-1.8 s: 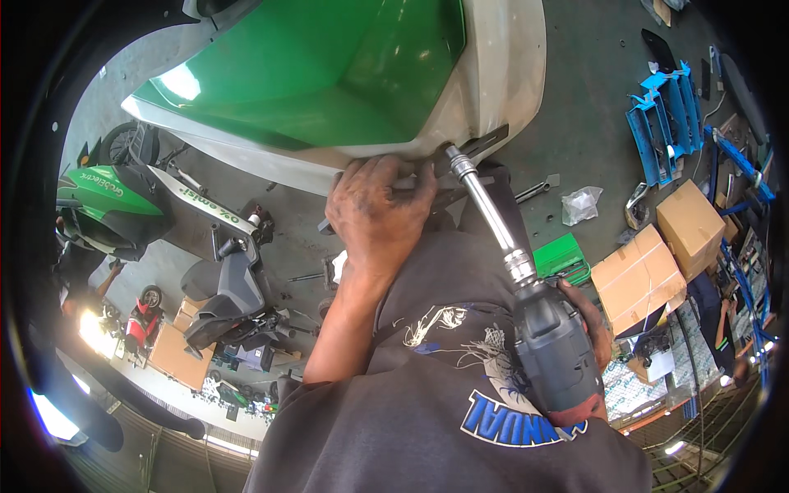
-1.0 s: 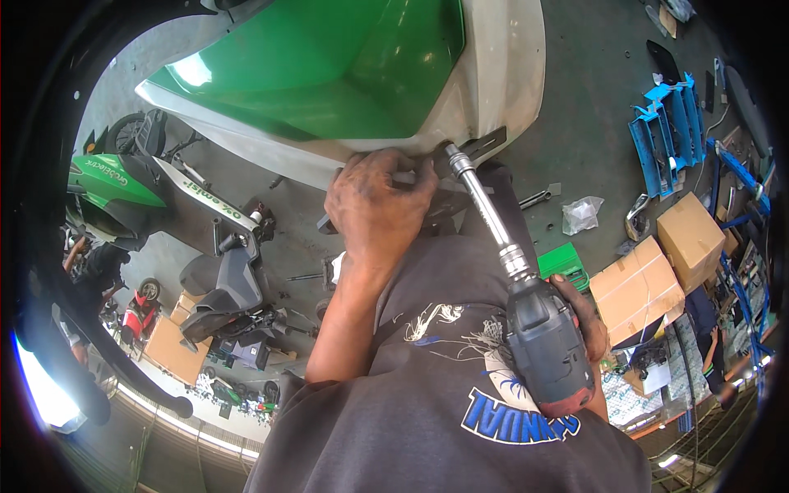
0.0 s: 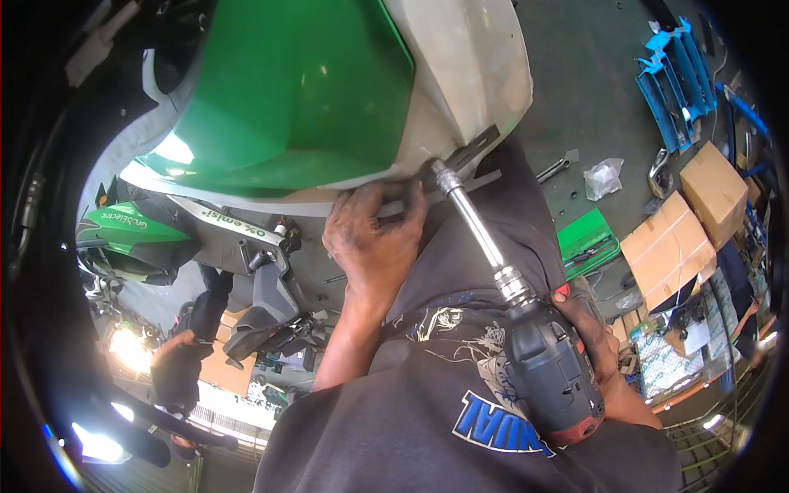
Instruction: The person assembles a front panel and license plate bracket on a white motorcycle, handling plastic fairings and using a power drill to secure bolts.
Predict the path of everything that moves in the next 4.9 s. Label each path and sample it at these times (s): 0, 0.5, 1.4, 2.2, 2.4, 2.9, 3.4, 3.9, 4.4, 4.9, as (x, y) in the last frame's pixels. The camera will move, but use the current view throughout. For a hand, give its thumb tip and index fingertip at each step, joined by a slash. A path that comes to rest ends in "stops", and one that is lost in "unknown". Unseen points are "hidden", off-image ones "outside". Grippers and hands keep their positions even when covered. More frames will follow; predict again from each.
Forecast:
cordless impact wrench with socket extension: (542, 348) (525, 344) (562, 343) (573, 371) (561, 374) (561, 374) (557, 368) (570, 374) (575, 378) (579, 381)
left hand: (410, 187)/(396, 186) (414, 177)/(410, 165) (414, 181)/(410, 176) (419, 183)/(406, 193) (425, 185)/(407, 195) (407, 190)/(396, 202) (417, 190)/(401, 198) stops
right hand: (536, 351)/(559, 293) (512, 335)/(537, 310) (532, 328)/(572, 291) (550, 379)/(596, 328) (549, 383)/(594, 335) (548, 370)/(589, 332) (536, 366)/(567, 332) (552, 373)/(564, 336) (578, 375)/(572, 343) (577, 380)/(584, 336)

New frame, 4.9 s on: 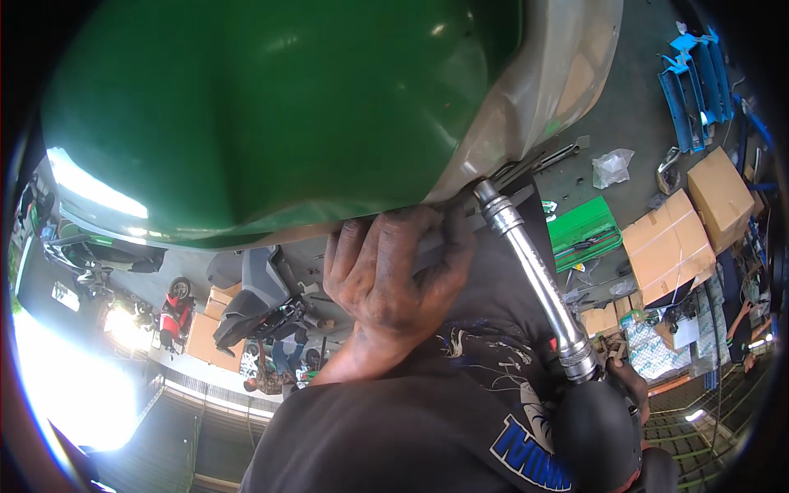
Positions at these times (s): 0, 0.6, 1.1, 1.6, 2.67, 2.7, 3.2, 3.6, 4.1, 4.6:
cordless impact wrench with socket extension: (592, 409) (616, 358) (628, 347) (599, 356) (630, 281) (629, 281) (614, 315) (580, 349) (595, 334) (571, 348)
black license plate holder: hidden (408, 276) (408, 276) (408, 276) (406, 171) (403, 172) (413, 185) (411, 186) (412, 191) (410, 194)
left hand: (437, 217)/(433, 218) (496, 255)/(490, 222) (607, 248)/(598, 245) (584, 271)/(579, 275) (469, 160)/(391, 148) (467, 158)/(386, 148) (471, 161)/(364, 157) (480, 156)/(343, 161) (465, 154)/(363, 164) (462, 163)/(342, 169)
right hand: (590, 408)/(602, 363) (604, 355)/(618, 300) (616, 332)/(634, 282) (584, 344)/(619, 305) (614, 280)/(634, 232) (613, 278)/(634, 231) (597, 306)/(620, 268) (584, 337)/(597, 305) (593, 317)/(613, 294) (568, 344)/(596, 307)

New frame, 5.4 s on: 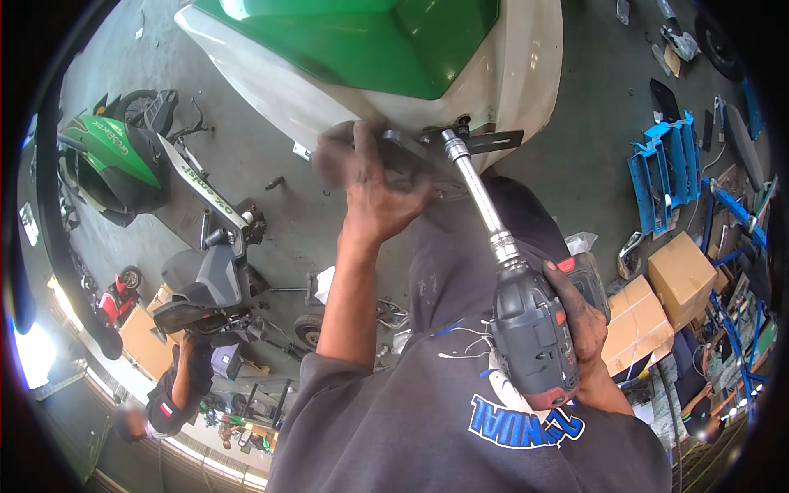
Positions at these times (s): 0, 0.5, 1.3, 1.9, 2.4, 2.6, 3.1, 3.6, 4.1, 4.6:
cordless impact wrench with socket extension: (529, 316) (528, 319) (538, 288) (517, 317) (451, 318) (436, 328) (433, 330) (436, 331) (435, 330) (445, 329)
black license plate holder: (402, 164) (398, 164) (386, 168) (413, 167) stops
left hand: (426, 177)/(380, 122) (428, 167)/(374, 118) (347, 181)/(340, 155) (371, 162)/(389, 141) (376, 157)/(394, 141) (376, 156)/(394, 141) (381, 158)/(394, 147) (385, 167)/(396, 156) (380, 164)/(392, 155) (386, 165)/(399, 154)
right hand: (526, 318)/(554, 263) (522, 319)/(551, 264) (532, 297)/(555, 244) (500, 308)/(538, 284) (451, 321)/(473, 290) (455, 324)/(461, 292) (457, 327)/(447, 288) (458, 329)/(452, 289) (455, 330)/(452, 287) (464, 328)/(462, 286)

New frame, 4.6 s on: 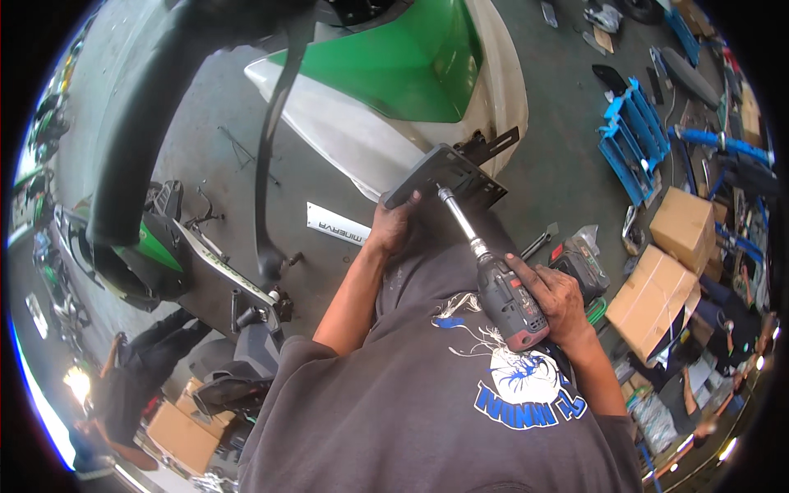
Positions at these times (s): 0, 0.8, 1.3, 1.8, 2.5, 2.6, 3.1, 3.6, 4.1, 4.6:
cordless impact wrench with socket extension: (509, 296) (521, 269) (528, 260) (520, 270) (533, 259) (538, 252) (542, 209) (562, 231) (545, 256) (584, 230)
black license plate holder: (444, 187) (450, 177) (453, 170) (434, 188) (435, 189) (434, 188) (427, 193) (426, 194) (432, 197) (368, 236)
left hand: (420, 190)/(426, 182) (427, 177)/(426, 172) (435, 170)/(431, 163) (417, 194)/(409, 179) (419, 193)/(408, 180) (416, 194)/(404, 179) (410, 197)/(393, 180) (403, 198)/(386, 180) (414, 204)/(399, 185) (348, 248)/(334, 235)
right hand: (523, 294)/(512, 251) (518, 285)/(521, 231) (533, 266)/(526, 229) (528, 272)/(514, 227) (531, 263)/(523, 228) (532, 259)/(524, 222) (537, 235)/(535, 201) (547, 248)/(554, 205) (538, 276)/(548, 227) (565, 249)/(574, 221)

